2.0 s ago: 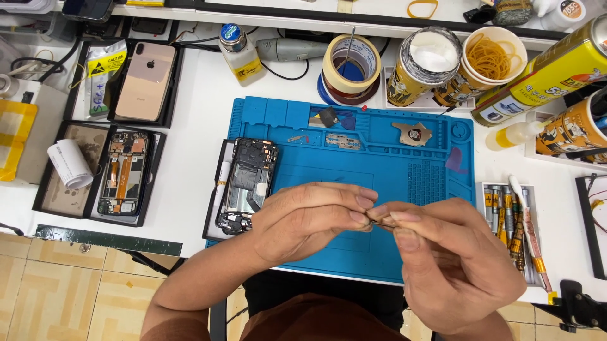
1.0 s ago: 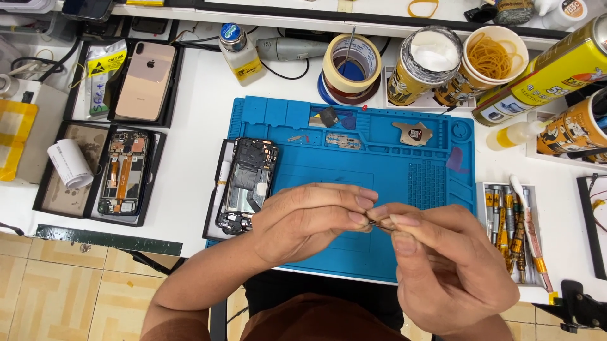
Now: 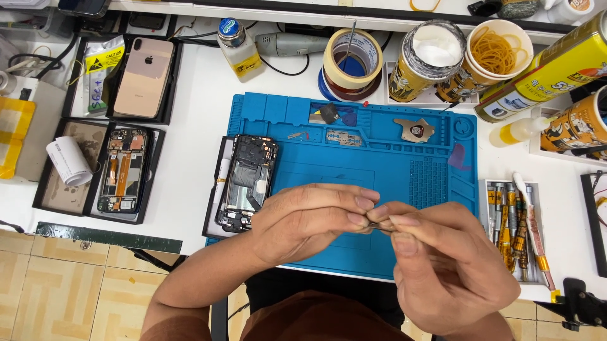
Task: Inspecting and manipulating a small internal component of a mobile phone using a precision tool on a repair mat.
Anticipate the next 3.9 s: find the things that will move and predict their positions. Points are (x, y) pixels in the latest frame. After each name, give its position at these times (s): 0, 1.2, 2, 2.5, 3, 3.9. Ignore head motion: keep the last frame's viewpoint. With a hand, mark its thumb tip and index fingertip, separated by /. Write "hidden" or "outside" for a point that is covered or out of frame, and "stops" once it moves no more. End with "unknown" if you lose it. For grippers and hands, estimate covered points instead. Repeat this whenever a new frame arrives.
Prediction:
tiny phone component: (371, 224) (365, 229) (359, 234) (361, 232) (360, 226) (363, 216)
small thin metal blade: (383, 228) (373, 238) (375, 242) (378, 241) (373, 236) (375, 221)
left hand: (369, 232)/(361, 211) (355, 236)/(356, 221) (364, 247)/(352, 224) (363, 240)/(353, 223) (361, 230)/(352, 222) (356, 216)/(354, 208)
right hand: (398, 230)/(406, 219) (373, 259)/(380, 251) (375, 265)/(393, 252) (391, 256)/(399, 247) (384, 248)/(389, 241) (385, 219)/(390, 212)

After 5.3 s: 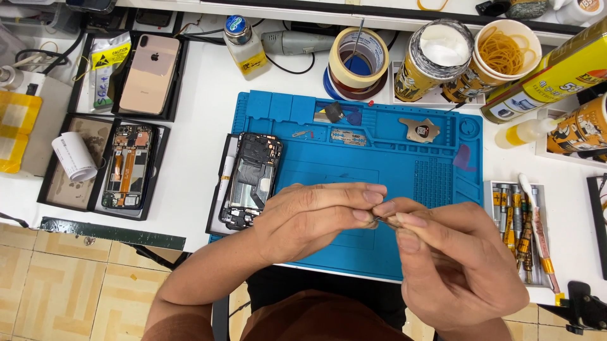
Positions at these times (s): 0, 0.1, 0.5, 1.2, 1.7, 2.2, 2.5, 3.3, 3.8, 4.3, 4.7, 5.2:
small thin metal blade: (389, 224) (388, 222) (391, 219) (391, 219) (392, 223) (390, 225) (386, 229) (402, 217) (394, 222) (390, 220) (386, 219) (386, 218)
right hand: (401, 230)/(413, 220) (399, 229)/(412, 218) (403, 218)/(408, 204) (403, 222)/(409, 211) (403, 226)/(415, 216) (396, 241)/(404, 226) (386, 243)/(399, 241) (422, 220)/(433, 212) (406, 229)/(419, 218) (399, 224)/(414, 216) (396, 221)/(410, 212) (398, 217)/(406, 207)

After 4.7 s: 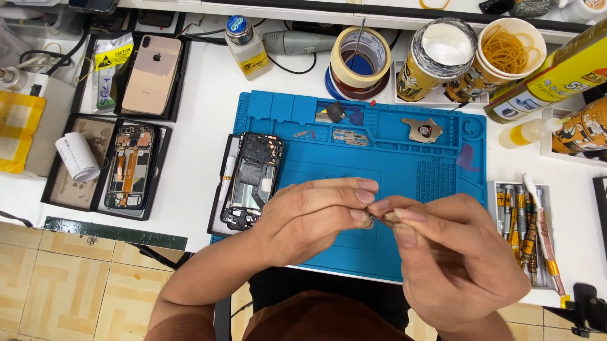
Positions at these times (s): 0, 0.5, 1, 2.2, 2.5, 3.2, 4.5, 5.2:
tiny phone component: (371, 218) (372, 218) (375, 224) (360, 179) (410, 168) (317, 119) (402, 245) (406, 256)
small thin metal blade: (385, 221) (385, 219) (392, 224) (433, 179) (426, 208) hidden hidden hidden
left hand: (363, 217)/(363, 211) (371, 220)/(365, 208) (369, 223)/(366, 215) (361, 175)/(342, 184) (410, 171)/(398, 151) (318, 124)/(320, 115) (400, 250)/(403, 231) (402, 256)/(402, 240)
right hand: (395, 223)/(409, 214) (397, 219)/(405, 208) (412, 225)/(420, 209) (422, 176)/(413, 150) (423, 212)/(423, 202) (333, 154)/(339, 151) (582, 290)/(595, 266) (541, 256)/(545, 251)

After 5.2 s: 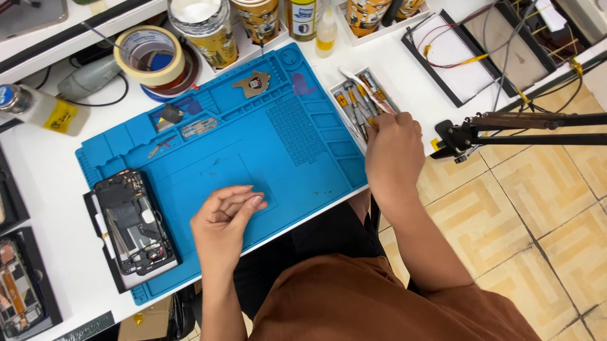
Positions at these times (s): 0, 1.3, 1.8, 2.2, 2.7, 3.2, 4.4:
tiny phone component: (262, 197) (213, 216) (195, 227) outside (10, 177) (65, 209) (69, 206)
orange-handled precision knife: (370, 120) (359, 133) (353, 142) (183, 136) (151, 99) (179, 180) (171, 209)
left hand: (258, 200)/(250, 187) (211, 221)/(211, 214) (194, 238)/(193, 218) outside (6, 181)/outside (71, 217)/(40, 195) (70, 212)/(56, 199)
right hand: (374, 127)/(377, 121) (364, 125)/(370, 126) (356, 139)/(342, 130) (169, 155)/(196, 164) (117, 121)/(111, 123) (171, 190)/(156, 180) (170, 230)/(118, 210)

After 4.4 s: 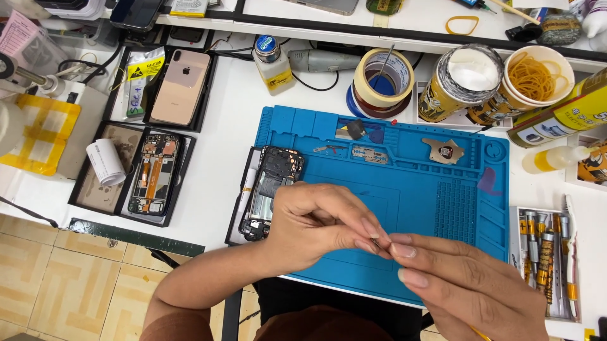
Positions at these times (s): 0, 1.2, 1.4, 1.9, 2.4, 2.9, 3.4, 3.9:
tiny phone component: (375, 245) (375, 243) (374, 244) (372, 249) (376, 249) (377, 248) (385, 235) (404, 242)
orange-handled precision knife: (455, 313) hidden hidden hidden hidden hidden (536, 264) (463, 270)
left hand: (369, 248)/(368, 231) (371, 250)/(363, 231) (372, 249)/(364, 229) (369, 252)/(367, 236) (372, 254)/(368, 234) (371, 253)/(368, 235) (381, 238)/(382, 228) (404, 248)/(401, 238)
right hand: (410, 309)/(401, 272) (398, 308)/(377, 280) (395, 308)/(377, 282) (410, 329)/(388, 290) (411, 327)/(391, 284) (407, 321)/(385, 286) (496, 233)/(439, 246) (408, 244)/(408, 231)

